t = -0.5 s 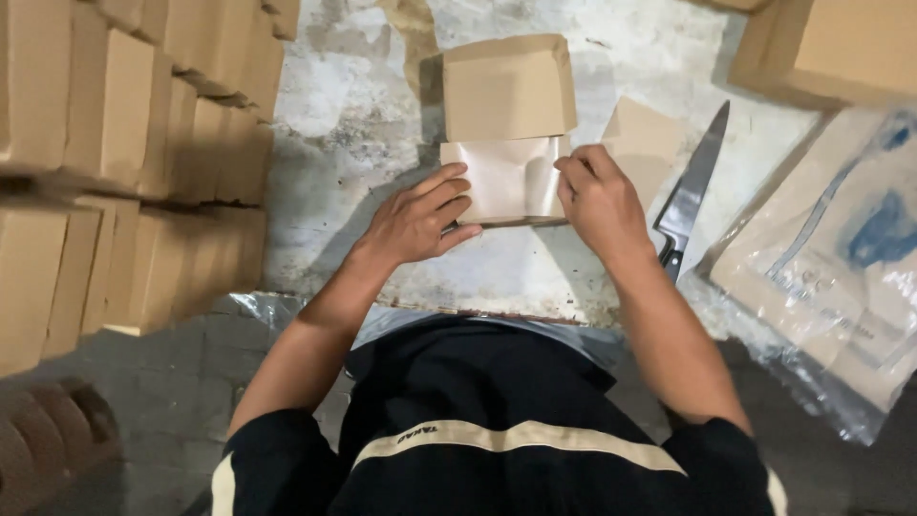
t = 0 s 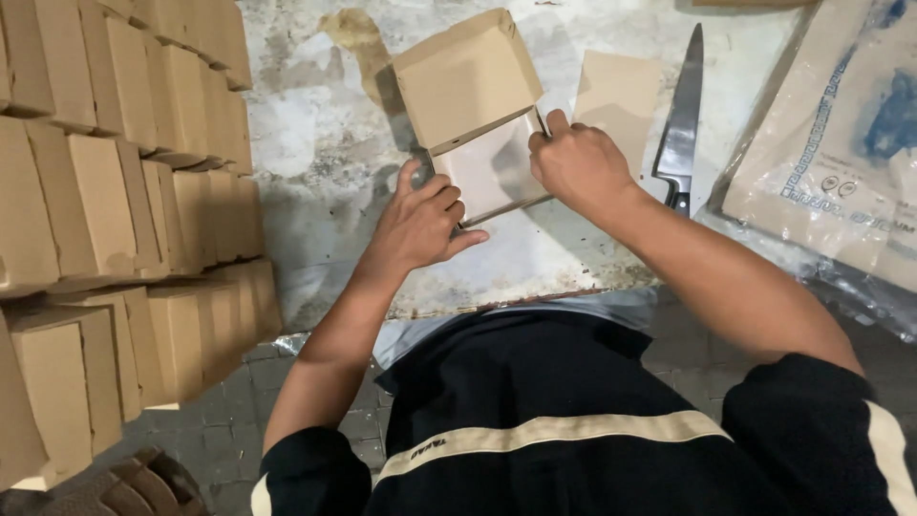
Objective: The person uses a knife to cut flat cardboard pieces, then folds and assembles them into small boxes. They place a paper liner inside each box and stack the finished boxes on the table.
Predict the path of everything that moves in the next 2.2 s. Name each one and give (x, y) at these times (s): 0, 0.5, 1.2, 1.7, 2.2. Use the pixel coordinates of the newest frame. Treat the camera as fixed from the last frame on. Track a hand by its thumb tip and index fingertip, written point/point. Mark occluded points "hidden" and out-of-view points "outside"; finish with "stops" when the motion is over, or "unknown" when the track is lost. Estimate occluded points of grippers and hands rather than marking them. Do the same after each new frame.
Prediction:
small brown cardboard box with hinged lid: (479, 126) (477, 121) (481, 127) (501, 169) (491, 173)
left hand: (486, 231)/(454, 213) (492, 235)/(455, 205) (417, 120)/(386, 72) (442, 207)/(466, 185) (467, 222)/(461, 185)
right hand: (542, 150)/(553, 157) (542, 175)/(538, 144) (521, 209)/(585, 142) (528, 208)/(592, 140) (536, 197)/(558, 157)

